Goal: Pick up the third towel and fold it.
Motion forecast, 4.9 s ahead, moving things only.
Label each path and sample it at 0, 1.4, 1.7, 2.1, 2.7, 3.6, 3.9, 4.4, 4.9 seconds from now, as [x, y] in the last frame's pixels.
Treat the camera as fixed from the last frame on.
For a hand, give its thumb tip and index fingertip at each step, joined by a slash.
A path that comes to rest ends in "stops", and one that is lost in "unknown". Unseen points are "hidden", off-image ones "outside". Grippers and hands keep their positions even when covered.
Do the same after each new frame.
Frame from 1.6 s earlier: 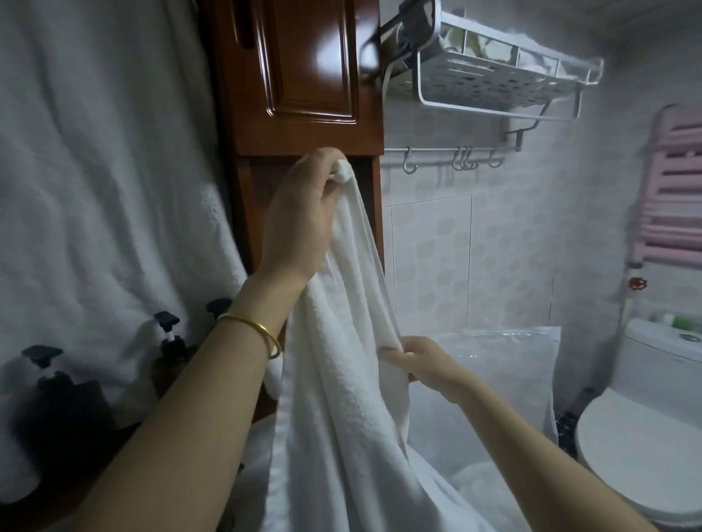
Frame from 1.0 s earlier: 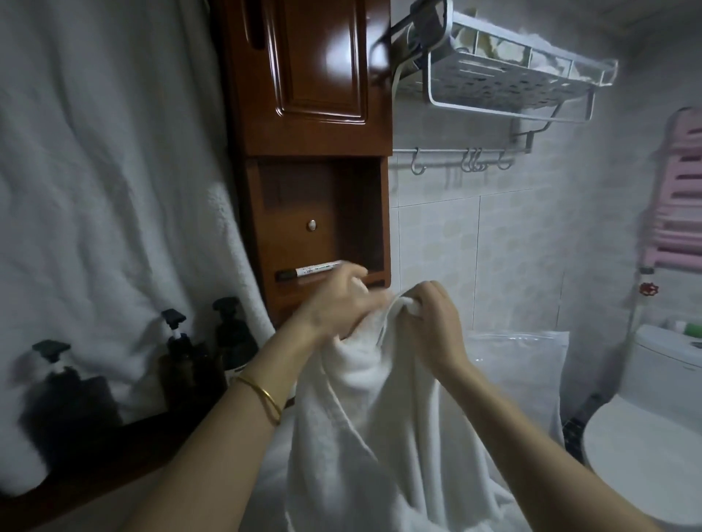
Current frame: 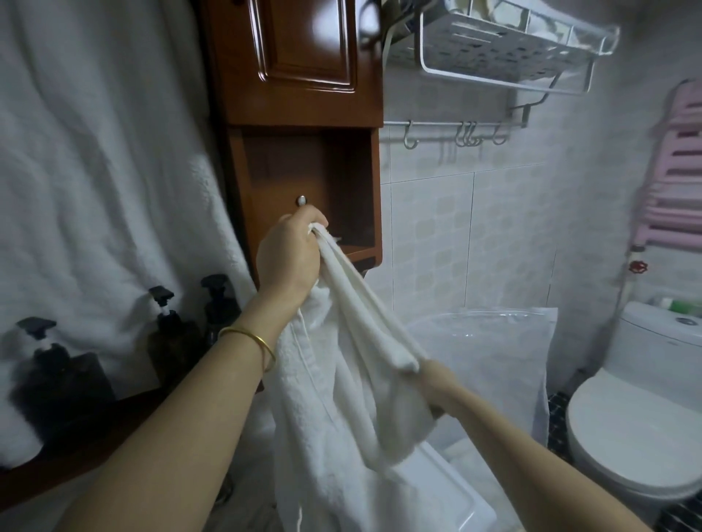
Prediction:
white towel: [349, 395] [355, 417] [357, 426] [357, 434] [352, 435] [370, 447] [377, 447] [393, 459] [401, 463]
left hand: [299, 228]/[322, 219] [303, 253]/[315, 243] [332, 261]/[341, 250] [334, 270]/[344, 265] [320, 264]/[330, 259] [316, 280]/[322, 277] [315, 289]/[319, 284] [353, 303]/[345, 310] [360, 313]/[352, 321]
right hand: [399, 374]/[405, 375] [436, 424]/[430, 426] [384, 365]/[369, 362] [377, 361]/[383, 349] [450, 456]/[436, 434] [484, 435]/[478, 417] [503, 408]/[526, 413] [528, 427]/[537, 436] [518, 435]/[525, 422]

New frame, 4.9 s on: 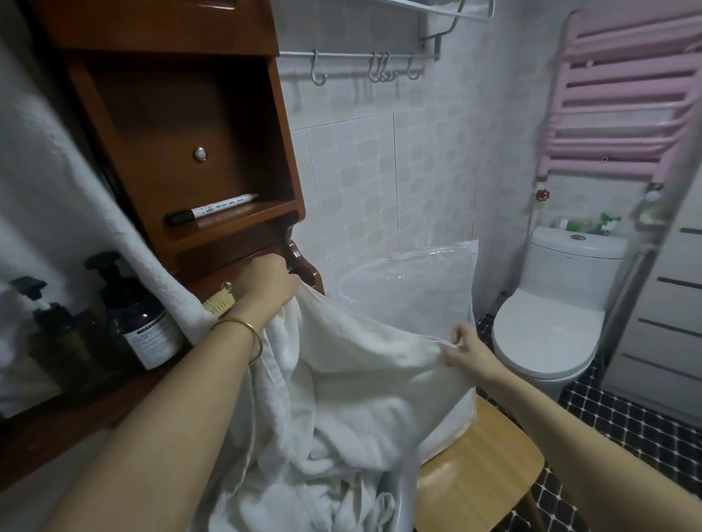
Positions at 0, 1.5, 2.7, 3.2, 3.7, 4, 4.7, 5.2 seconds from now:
white towel: [346, 406] [315, 467] [316, 462] [309, 443] [303, 436] [305, 436] [303, 435] [320, 366]
left hand: [288, 271]/[280, 281] [294, 376]/[297, 361] [287, 384]/[289, 348] [246, 340]/[262, 314] [199, 340]/[215, 305] [199, 337]/[213, 305] [181, 342]/[196, 305] [246, 243]/[252, 215]
right hand: [447, 357]/[452, 345] [313, 376]/[310, 374] [300, 382]/[304, 382] [339, 396]/[333, 379] [379, 389]/[369, 378] [386, 392]/[379, 393] [381, 377]/[380, 338] [414, 238]/[429, 240]

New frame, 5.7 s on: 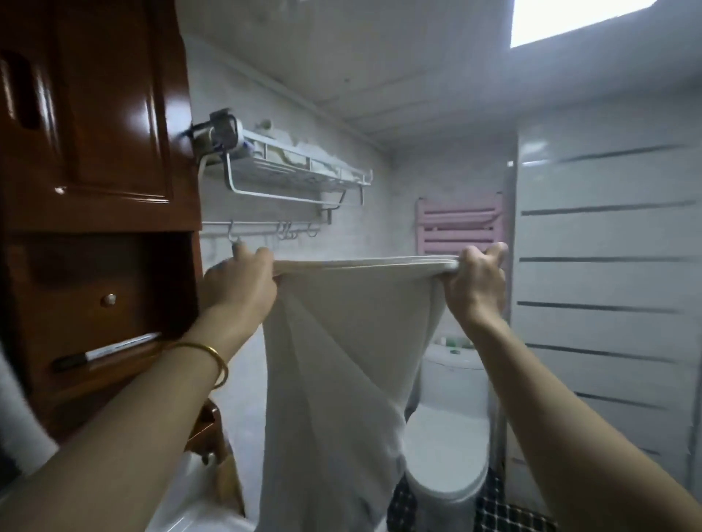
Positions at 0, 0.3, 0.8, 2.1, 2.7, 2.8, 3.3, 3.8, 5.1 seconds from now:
white towel: [340, 384] [467, 357] [682, 430] [536, 520] outside outside outside outside outside
left hand: [252, 273]/[257, 267] [380, 216]/[388, 192] [463, 277]/[474, 256] [402, 324]/[401, 335] [397, 418]/[401, 474] [414, 451]/[416, 488] [394, 462]/[386, 464] [448, 426]/[448, 425] outside
right hand: [456, 268]/[462, 266] [604, 224]/[584, 221] outside [648, 364]/[641, 366] [602, 451]/[594, 462] [608, 458]/[597, 471] [623, 481]/[603, 493] outside outside

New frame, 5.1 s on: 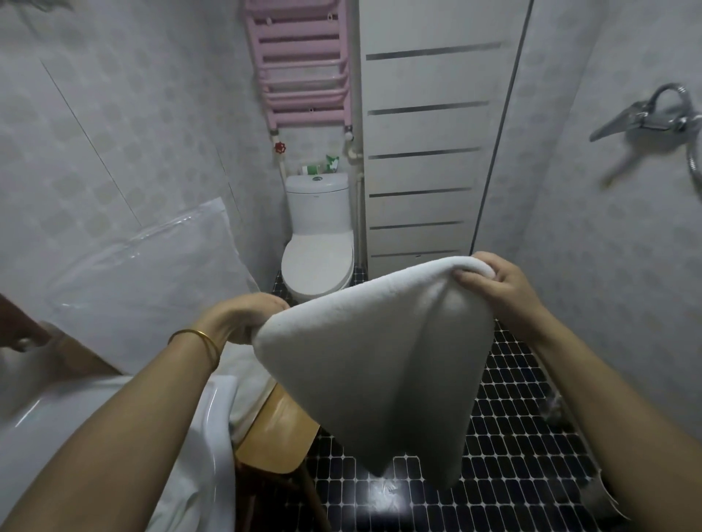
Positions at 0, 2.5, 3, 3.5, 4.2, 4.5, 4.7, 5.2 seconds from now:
white towel: [389, 356] [393, 390] [372, 418] [354, 415] [405, 397] [407, 400] [390, 388] [373, 394]
left hand: [284, 328]/[294, 332] [300, 382]/[307, 395] unknown
right hand: [454, 272]/[456, 279] [459, 309]/[450, 293] [473, 388]/[456, 352] [461, 371]/[445, 357] [467, 301]/[456, 308] [486, 309]/[470, 312] [492, 314]/[474, 319] [452, 371]/[438, 382]

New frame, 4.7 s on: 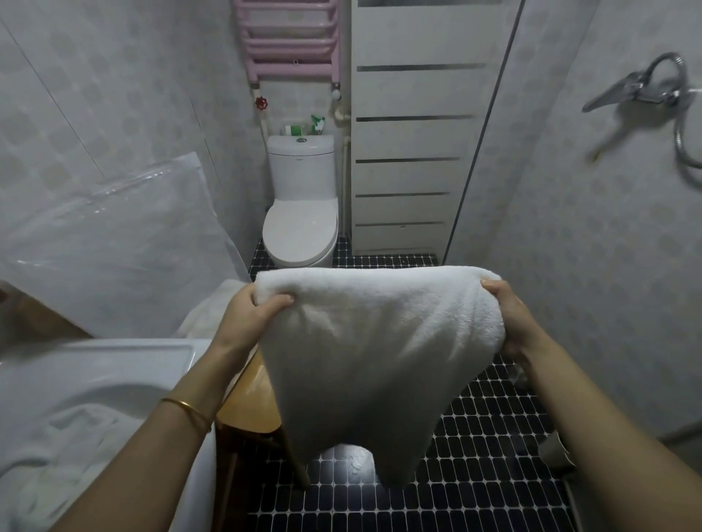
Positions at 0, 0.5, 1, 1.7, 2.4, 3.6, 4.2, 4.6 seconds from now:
white towel: [373, 351] [356, 358] [365, 359] [351, 353] [398, 342] [364, 339] [351, 337] [349, 343]
left hand: [292, 295]/[287, 286] [303, 251]/[313, 261] [271, 319]/[262, 326] [258, 307]/[273, 312] [304, 296]/[297, 282] [272, 247]/[297, 269] unknown
right hand: [476, 280]/[459, 286] [434, 336]/[419, 347] [448, 294]/[440, 270] [450, 281]/[442, 277] [486, 273]/[460, 268] [452, 306]/[452, 294] [436, 310]/[437, 262] [445, 294]/[442, 275]

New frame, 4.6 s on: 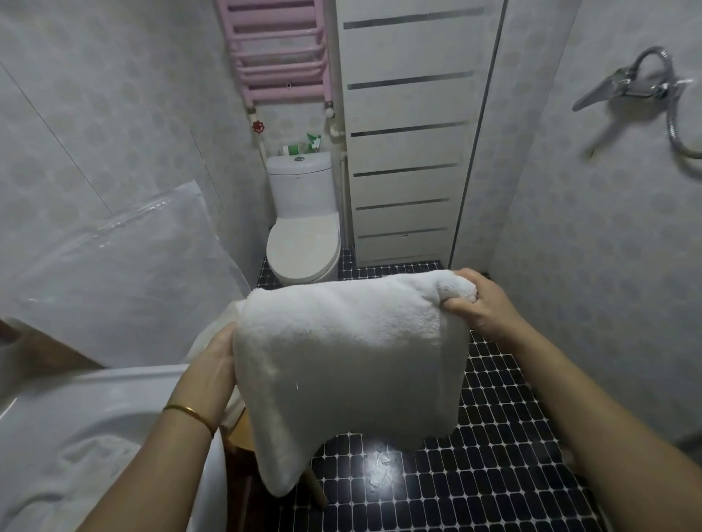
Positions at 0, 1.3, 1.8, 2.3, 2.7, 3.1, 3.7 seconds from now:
white towel: [351, 360] [371, 356] [353, 356] [349, 327] [364, 310] [302, 307] [140, 181]
large clear plastic bag: [134, 290] [134, 290] [134, 290] [134, 290] [134, 290] [134, 290] [140, 303]
left hand: [251, 322]/[264, 319] [300, 305]/[318, 307] [299, 288]/[306, 295] [330, 276]/[346, 279] [311, 300]/[309, 300] [268, 262]/[257, 274] [64, 244]/[80, 249]
right hand: [442, 305]/[439, 286] [458, 324]/[440, 334] [393, 343]/[397, 281] [350, 328]/[371, 261] [363, 299]/[356, 272] [284, 285]/[282, 282] [135, 159]/[130, 163]

